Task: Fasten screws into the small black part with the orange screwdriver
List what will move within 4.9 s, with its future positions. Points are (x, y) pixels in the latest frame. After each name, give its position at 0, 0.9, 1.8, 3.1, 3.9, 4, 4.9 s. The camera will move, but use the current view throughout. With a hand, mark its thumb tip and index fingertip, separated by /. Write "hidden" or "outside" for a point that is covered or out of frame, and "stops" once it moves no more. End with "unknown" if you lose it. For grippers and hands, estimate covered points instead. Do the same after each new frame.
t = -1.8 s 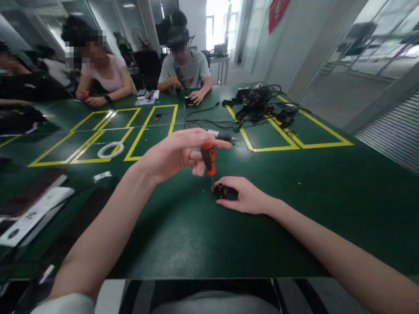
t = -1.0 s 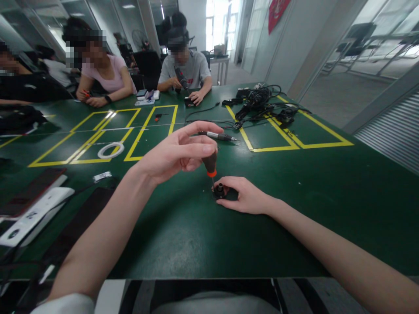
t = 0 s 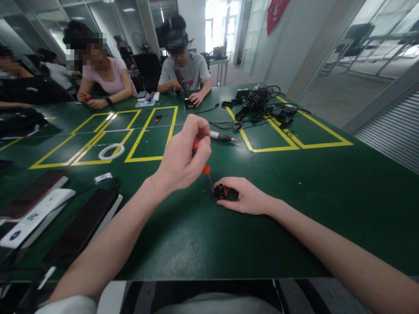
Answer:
orange and black screwdriver: (206, 167) hidden (210, 177) (213, 176) stops
left hand: (211, 139)/(218, 134) (218, 162)/(245, 150) (222, 167)/(251, 153) (224, 170)/(253, 155) (225, 176)/(254, 156) (224, 172)/(256, 154) (222, 171)/(262, 147)

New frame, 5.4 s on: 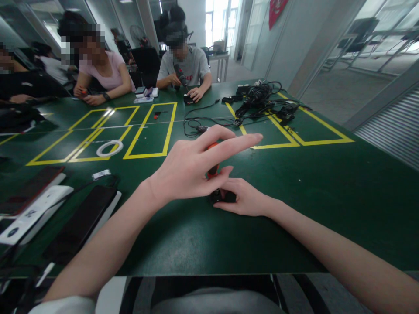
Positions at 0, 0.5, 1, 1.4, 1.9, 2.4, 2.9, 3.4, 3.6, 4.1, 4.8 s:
left hand: (221, 166)/(261, 142) (216, 165)/(257, 147) (224, 138)/(231, 158) (228, 146)/(225, 154) (223, 135)/(219, 147) (221, 137)/(224, 145) (228, 156)/(207, 142) (233, 149)/(229, 157) (237, 155)/(224, 164) (220, 130)/(221, 160) (223, 156)/(228, 159)
right hand: (213, 205)/(211, 196) (214, 205)/(210, 196) (214, 206)/(209, 194) (214, 205)/(209, 194) (214, 206)/(209, 194) (214, 207)/(209, 193) (219, 184)/(212, 179) (181, 212)/(165, 181) (179, 239)/(181, 234) (219, 189)/(228, 185) (215, 202)/(215, 196)

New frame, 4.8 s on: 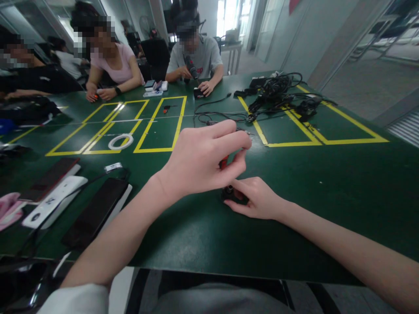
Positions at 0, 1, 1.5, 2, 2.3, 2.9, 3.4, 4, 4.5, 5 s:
orange and black screwdriver: (224, 164) hidden hidden hidden hidden hidden hidden (251, 141) hidden hidden
small black plastic part: (233, 195) (235, 199) (235, 199) (234, 198) (233, 197) (244, 191) (240, 188) (238, 186) (243, 191) (243, 192)
left hand: (239, 153)/(244, 157) (251, 160)/(266, 158) (246, 173)/(265, 176) (251, 182)/(272, 187) (241, 164)/(261, 172) (261, 143)/(278, 145) (269, 146)/(302, 149) (259, 148)/(294, 132) (253, 150)/(297, 154) (240, 149)/(274, 134)
right hand: (225, 200)/(225, 194) (226, 199)/(226, 195) (224, 204)/(223, 200) (229, 203)/(228, 204) (227, 202)/(223, 198) (235, 190)/(236, 192) (233, 191)/(234, 191) (232, 192)/(231, 189) (231, 194)/(234, 194) (234, 194)/(234, 194)

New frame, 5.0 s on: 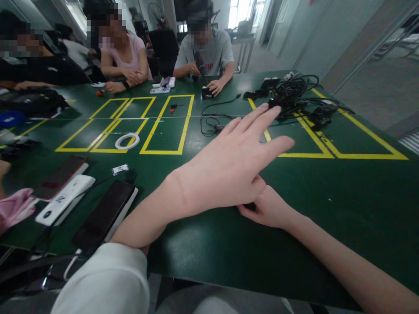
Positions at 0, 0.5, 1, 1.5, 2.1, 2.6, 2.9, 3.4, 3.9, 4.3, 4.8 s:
orange and black screwdriver: hidden hidden hidden hidden hidden (229, 172) (208, 188) (207, 196) stops
small black plastic part: (249, 207) (246, 202) (249, 205) (248, 205) (246, 204) (243, 197) (246, 190) (258, 189) (265, 196) (265, 195) (255, 187)
left hand: (250, 165)/(288, 152) (276, 169)/(266, 150) (269, 172)/(318, 157) (270, 174)/(352, 153) (257, 163)/(336, 145) (252, 145)/(251, 136) (219, 179)/(223, 171) (252, 199)/(256, 182) (257, 198)/(249, 187) (265, 201)/(254, 187) (256, 191)/(245, 179)
right hand: (238, 202)/(238, 202) (238, 201)/(235, 198) (237, 203)/(236, 201) (238, 204)/(235, 203) (237, 203)/(235, 201) (233, 204)/(232, 197) (242, 193)/(242, 198) (254, 179)/(255, 197) (253, 184)/(258, 204) (252, 181)/(253, 191) (247, 180)/(241, 180)

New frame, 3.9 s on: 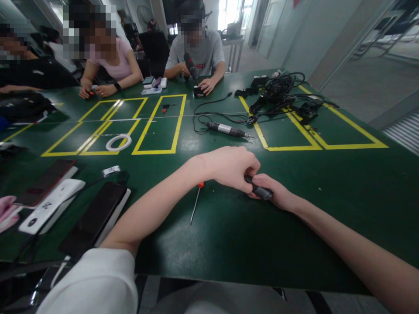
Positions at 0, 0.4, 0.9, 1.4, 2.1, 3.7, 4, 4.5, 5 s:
orange and black screwdriver: (200, 190) (200, 190) (200, 190) (200, 190) (200, 190) (312, 136) hidden hidden hidden
small black plastic part: (259, 189) (259, 188) (249, 181) (244, 179) (237, 174) (235, 186) stops
left hand: (251, 192)/(243, 181) (259, 194)/(248, 181) (250, 185)/(239, 174) (237, 184)/(237, 178) (228, 182)/(239, 168) (223, 192)/(244, 177) (231, 199)/(245, 194) (230, 196)/(248, 194) (229, 194)/(247, 191)
right hand: (247, 178)/(252, 197) (246, 175)/(248, 186) (241, 175)/(235, 175) (240, 182)/(231, 178) (236, 182)/(230, 174) (356, 74)/(360, 57) (269, 148)/(267, 137) (250, 162)/(237, 154) (246, 157)/(231, 150)

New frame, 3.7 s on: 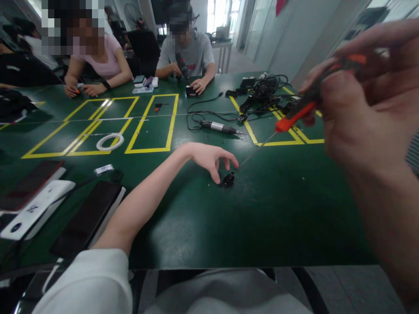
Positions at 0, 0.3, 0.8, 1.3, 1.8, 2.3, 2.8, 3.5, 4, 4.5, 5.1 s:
orange and black screwdriver: (291, 120) hidden (242, 158) hidden hidden (280, 148) (283, 153) (288, 158) (255, 167) (260, 159) (275, 154)
left hand: (218, 187)/(236, 172) (225, 193)/(238, 188) (225, 189)/(241, 188) (223, 188)/(239, 185) (225, 189)/(240, 188) (223, 190)/(240, 188) (224, 190)/(239, 182) (224, 188)/(236, 184) stops
right hand: (325, 73)/(327, 59) (258, 139)/(256, 128) (242, 153)/(230, 146) (238, 148)/(225, 142) (242, 134)/(251, 137) (242, 151)/(256, 154) (227, 185)/(225, 180) (277, 143)/(276, 144) (266, 128)/(274, 156) (272, 123)/(274, 152) (263, 137)/(264, 148)

